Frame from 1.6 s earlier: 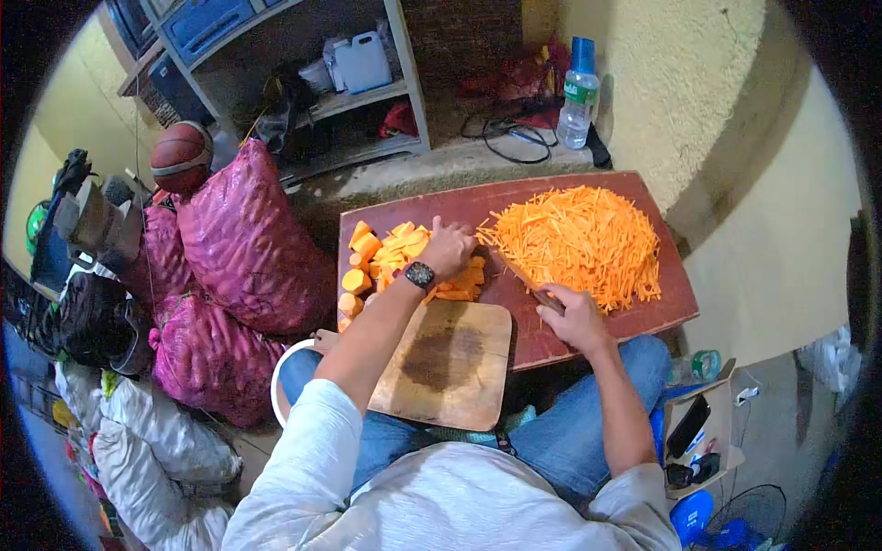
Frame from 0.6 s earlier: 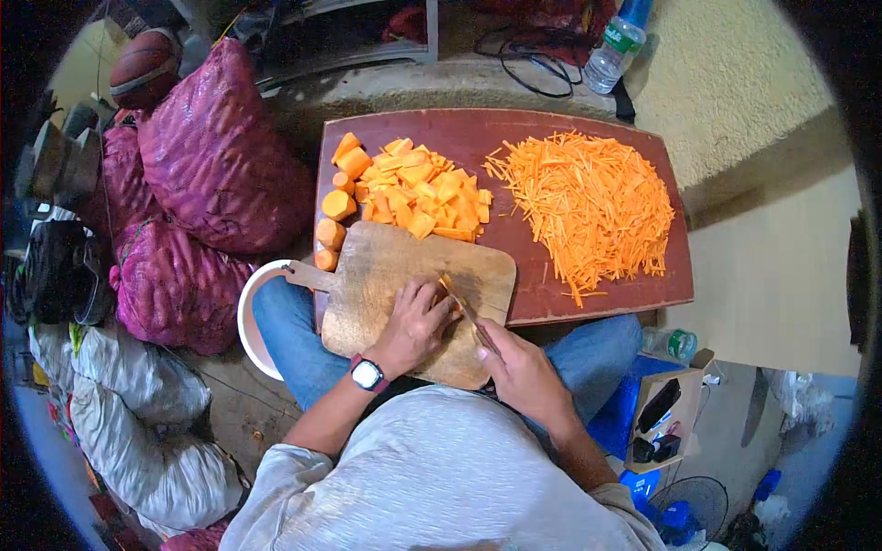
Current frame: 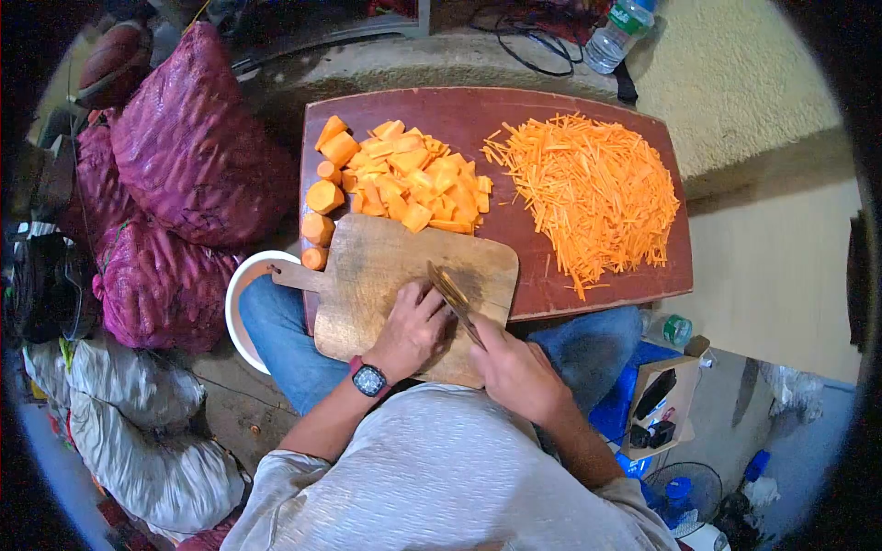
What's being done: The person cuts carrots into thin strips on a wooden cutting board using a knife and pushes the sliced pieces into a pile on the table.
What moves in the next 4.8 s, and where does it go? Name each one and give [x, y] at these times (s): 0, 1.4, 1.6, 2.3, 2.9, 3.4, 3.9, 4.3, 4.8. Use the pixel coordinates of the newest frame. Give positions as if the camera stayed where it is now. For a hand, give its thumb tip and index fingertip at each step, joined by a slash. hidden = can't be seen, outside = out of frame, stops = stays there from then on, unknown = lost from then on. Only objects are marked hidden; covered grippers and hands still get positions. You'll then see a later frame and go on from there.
kitchen knife: [459, 307] [454, 315] [444, 307] [454, 320] [441, 309] [440, 304] [471, 311] [511, 272] [496, 277]
left hand: [440, 328]/[447, 303] [434, 325]/[438, 307] [435, 325]/[439, 306] [436, 323]/[437, 304] [436, 328]/[436, 305] [437, 331]/[437, 309] [417, 300]/[413, 298] [427, 301]/[420, 296] [420, 232]/[413, 206]
right hand: [476, 354]/[476, 321] [464, 355]/[465, 321] [461, 350]/[461, 315] [463, 353]/[462, 324] [457, 343]/[456, 320] [454, 336]/[452, 310] [491, 340]/[486, 322] [528, 293]/[528, 278] [506, 308]/[506, 289]

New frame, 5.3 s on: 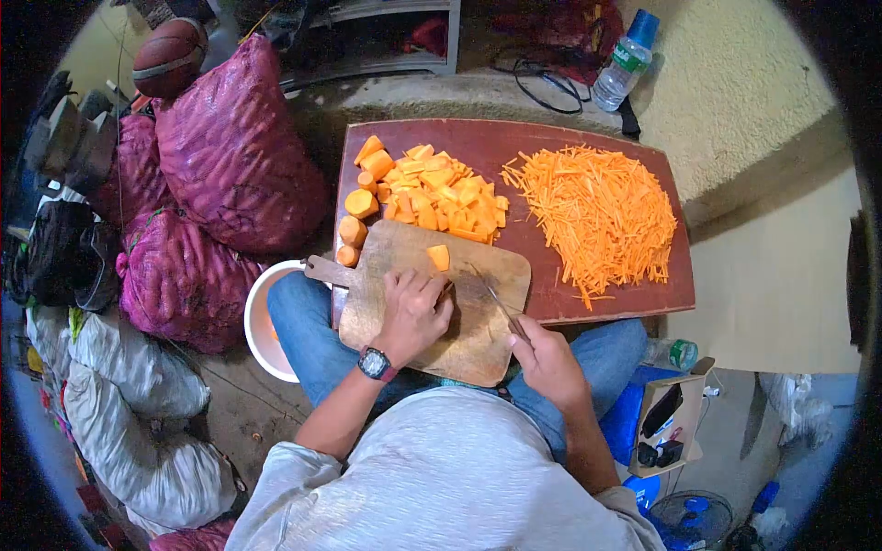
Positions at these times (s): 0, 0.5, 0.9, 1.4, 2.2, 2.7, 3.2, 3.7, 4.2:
kitchen knife: [503, 306] [503, 303] [511, 305] [500, 325] [482, 308] [493, 321] [477, 307] [493, 328] [483, 315]
carrot slice: hidden [446, 264] [480, 299] stops
left hand: [446, 300]/[444, 284] [442, 272]/[441, 251] [479, 326]/[480, 312] [466, 332]/[479, 311] [471, 327]/[479, 311] [468, 325]/[476, 308] stops
right hand: [512, 338]/[513, 326] [510, 335]/[510, 320] [519, 338]/[520, 319] [509, 354]/[508, 338] [494, 345]/[497, 327] [502, 359]/[504, 342] [491, 344]/[492, 324] [498, 359]/[500, 341] [493, 349]/[494, 333]

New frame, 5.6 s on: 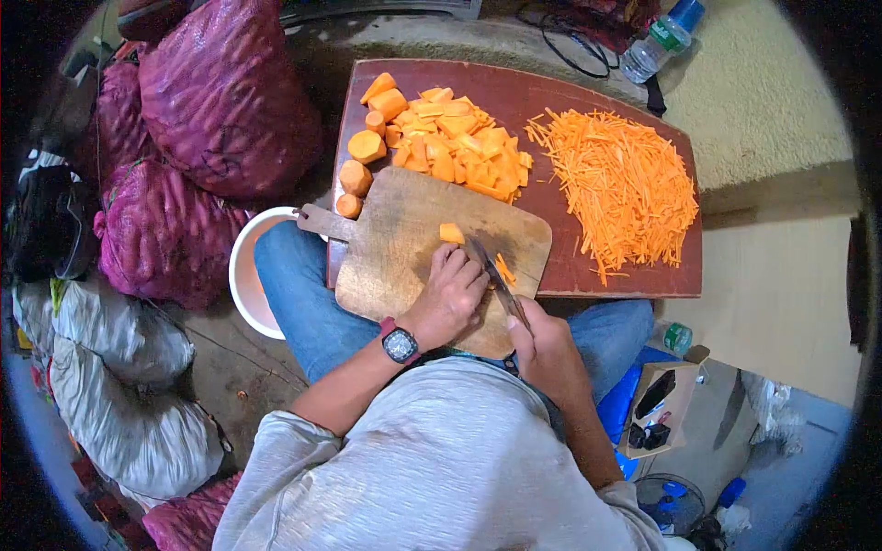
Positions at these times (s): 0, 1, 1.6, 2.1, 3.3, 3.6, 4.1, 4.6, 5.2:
kitchen knife: [500, 285] [512, 272] [508, 301] [485, 279] [488, 274] [488, 291] [573, 249] [571, 257] [534, 278]
small carrot slice: [451, 233] [473, 257] [475, 263] [477, 265] [475, 263] [475, 262] hidden hidden hidden
left hand: [476, 303]/[487, 280] [453, 270]/[466, 259] [459, 291]/[471, 266] [457, 294]/[466, 266] [457, 288]/[459, 269] [453, 272]/[448, 270] [523, 253]/[518, 236] [568, 171]/[567, 154] [488, 164]/[495, 141]
right hand: [514, 320]/[512, 306] [526, 304]/[522, 293] [516, 330]/[516, 319] [500, 316]/[504, 305] [494, 311]/[497, 300] [508, 323]/[505, 312] [578, 290]/[592, 267] [574, 301]/[587, 275] [541, 324]/[548, 299]

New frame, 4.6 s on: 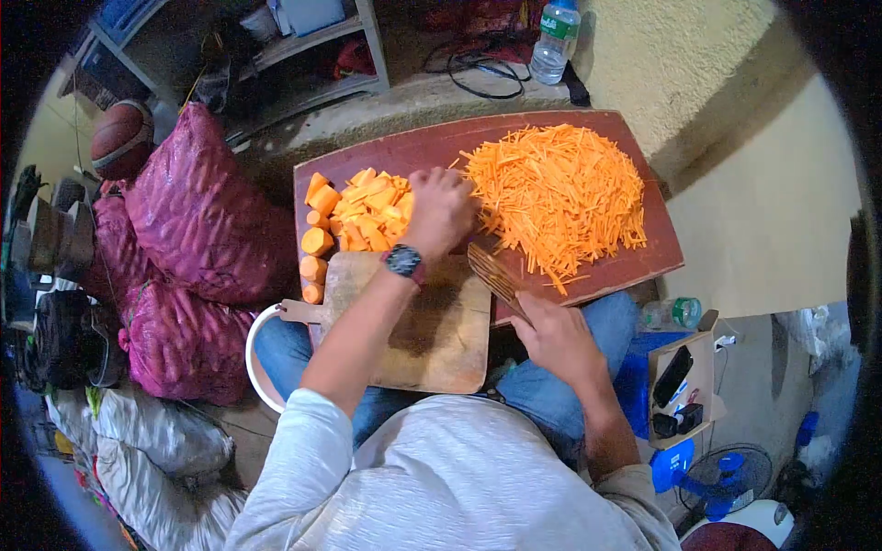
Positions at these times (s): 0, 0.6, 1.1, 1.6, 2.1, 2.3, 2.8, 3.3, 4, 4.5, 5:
kitchen knife: [499, 282] [472, 312] [473, 323] [440, 331] [424, 316] [439, 331] [417, 317] [423, 329] [418, 329] [431, 333] [432, 355]
carrot slice: hidden hidden [421, 314] [422, 315] [423, 315] [422, 312] [420, 313] [424, 323] [424, 321] [424, 319] [444, 334]
left hand: [480, 205]/[474, 190] [411, 226]/[411, 203] [427, 335]/[421, 321] [418, 343]/[420, 320] [417, 337]/[421, 317] [417, 339]/[420, 318] [418, 347]/[419, 320] [415, 352]/[415, 323] [415, 354]/[416, 328] [404, 331]/[400, 321] [430, 325]/[425, 287]
right hand: [515, 321]/[521, 293] [489, 351]/[491, 326] [483, 355]/[482, 332] [460, 365]/[456, 340] [444, 346]/[443, 324] [455, 365]/[455, 343] [435, 351]/[433, 329] [439, 361]/[440, 342] [438, 360]/[434, 342] [438, 361]/[439, 331] [442, 385]/[438, 358]

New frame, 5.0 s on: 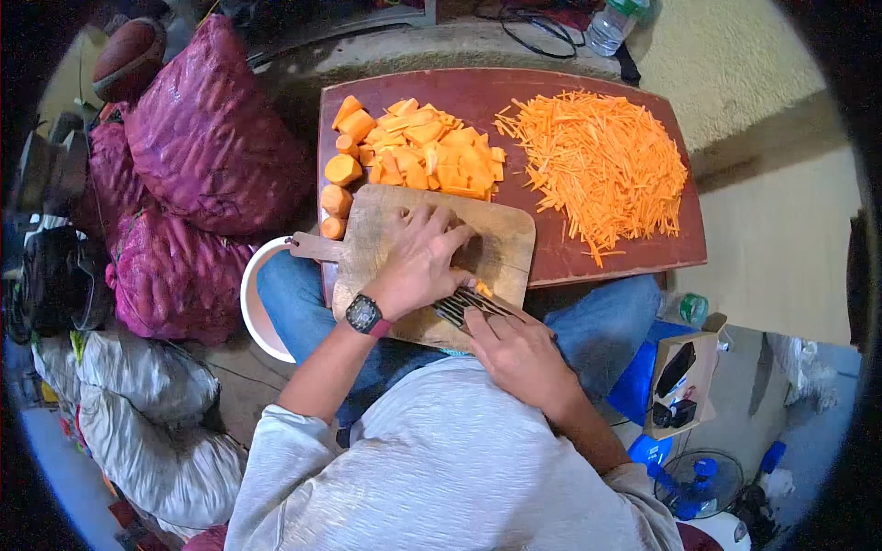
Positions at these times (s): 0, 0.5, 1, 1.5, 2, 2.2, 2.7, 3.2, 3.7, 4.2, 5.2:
kitchen knife: [469, 311] [467, 290] [543, 217] [514, 249] [527, 249] [526, 253] [503, 275] [488, 277] [478, 263] [478, 271] [456, 252]
carrot slice: [482, 289] [476, 272] hidden hidden hidden hidden hidden hidden hidden hidden hidden
carrot slice: hidden hidden hidden hidden [468, 215] [462, 258] [463, 258] [465, 252] [465, 252] [465, 253] [461, 259]
left hand: [467, 277]/[469, 235] [402, 249]/[392, 235] [441, 238]/[434, 218] [471, 158]/[476, 148] [457, 209]/[456, 203] [459, 244]/[462, 236] [459, 278]/[457, 245] [460, 285]/[461, 260] [451, 283]/[461, 254] [446, 286]/[456, 256] [444, 288]/[453, 258]
right hand: [475, 346]/[475, 316] [489, 320]/[489, 303] [555, 240]/[551, 226] [521, 282]/[523, 265] [536, 283]/[532, 265] [537, 287]/[532, 270] [519, 306]/[511, 292] [504, 314]/[504, 293] [491, 300]/[491, 282] [493, 309]/[495, 294] [477, 287]/[477, 269]

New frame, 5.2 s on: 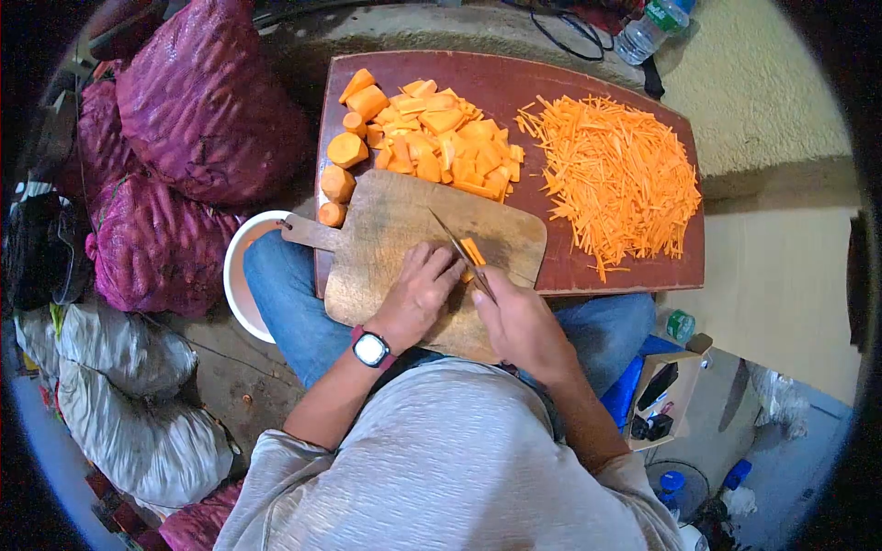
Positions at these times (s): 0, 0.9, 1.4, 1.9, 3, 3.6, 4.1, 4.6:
kitchen knife: [466, 256] [472, 275] [463, 261] [464, 270] [459, 272] [468, 269] [471, 280] [474, 274]
left hand: [448, 291]/[461, 261] [445, 292]/[455, 261] [448, 291]/[456, 262] [445, 290]/[453, 265] [439, 286]/[446, 263] [453, 277]/[446, 262] [442, 267]/[438, 257] [441, 265]/[435, 258]
right hand: [485, 297]/[485, 277] [480, 311]/[485, 286] [479, 301]/[482, 283] [478, 309]/[482, 292] [476, 307]/[485, 304] [481, 308]/[482, 288] stops

